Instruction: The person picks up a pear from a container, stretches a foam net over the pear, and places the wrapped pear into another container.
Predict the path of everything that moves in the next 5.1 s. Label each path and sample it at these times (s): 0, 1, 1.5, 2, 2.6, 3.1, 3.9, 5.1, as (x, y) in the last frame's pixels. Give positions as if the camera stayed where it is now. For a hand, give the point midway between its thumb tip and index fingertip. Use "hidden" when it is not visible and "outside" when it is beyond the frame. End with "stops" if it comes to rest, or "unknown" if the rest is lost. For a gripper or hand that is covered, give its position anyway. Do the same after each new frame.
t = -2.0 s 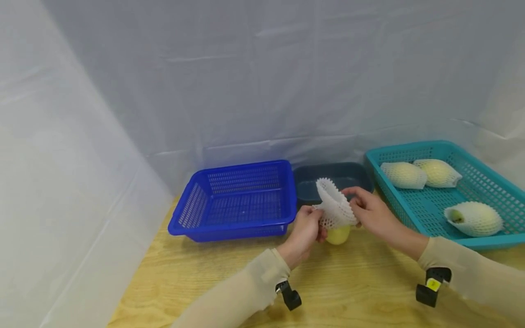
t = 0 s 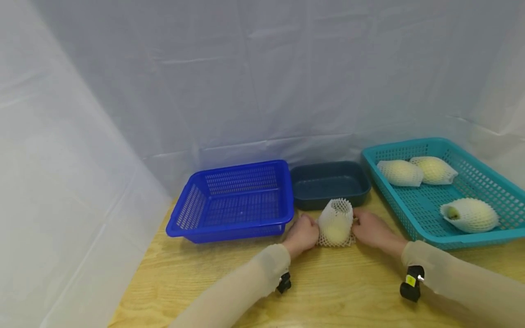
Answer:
yellow pear: (336, 231) (334, 229) (334, 228) (331, 221) (330, 213) (326, 209) (336, 212) (337, 215)
white foam net sleeve: (336, 223) (334, 225) (334, 224) (331, 217) (329, 211) (325, 206) (335, 210) (337, 214)
left hand: (307, 225) (308, 228) (324, 231) (316, 221) (326, 215) (314, 204) (323, 203) (324, 205)
right hand: (339, 217) (339, 219) (332, 224) (329, 221) (333, 211) (332, 207) (333, 197) (330, 205)

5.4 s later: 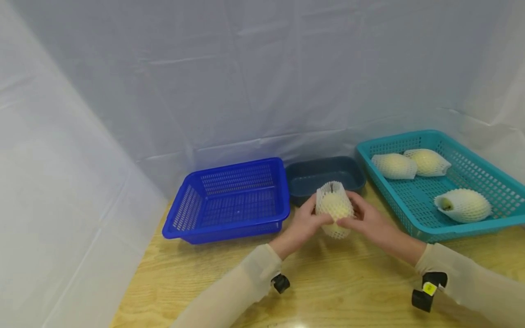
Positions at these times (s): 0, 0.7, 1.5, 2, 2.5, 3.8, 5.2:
yellow pear: (335, 210) (336, 211) (334, 212) (332, 210) (330, 211) (353, 197) (401, 150)
white foam net sleeve: (335, 210) (336, 210) (335, 212) (332, 210) (329, 211) (351, 196) (399, 150)
left hand: (322, 204) (326, 209) (324, 211) (324, 209) (317, 208) (325, 210) (398, 212)
right hand: (328, 202) (329, 205) (328, 206) (328, 203) (330, 202) (342, 186) (388, 147)

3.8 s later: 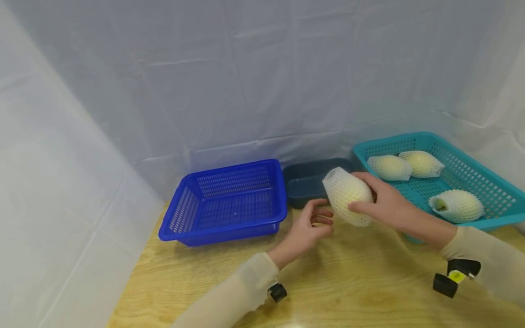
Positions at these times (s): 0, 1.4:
yellow pear: (350, 198) (396, 152)
white foam net sleeve: (349, 197) (395, 151)
left hand: (322, 212) (394, 213)
right hand: (339, 187) (384, 149)

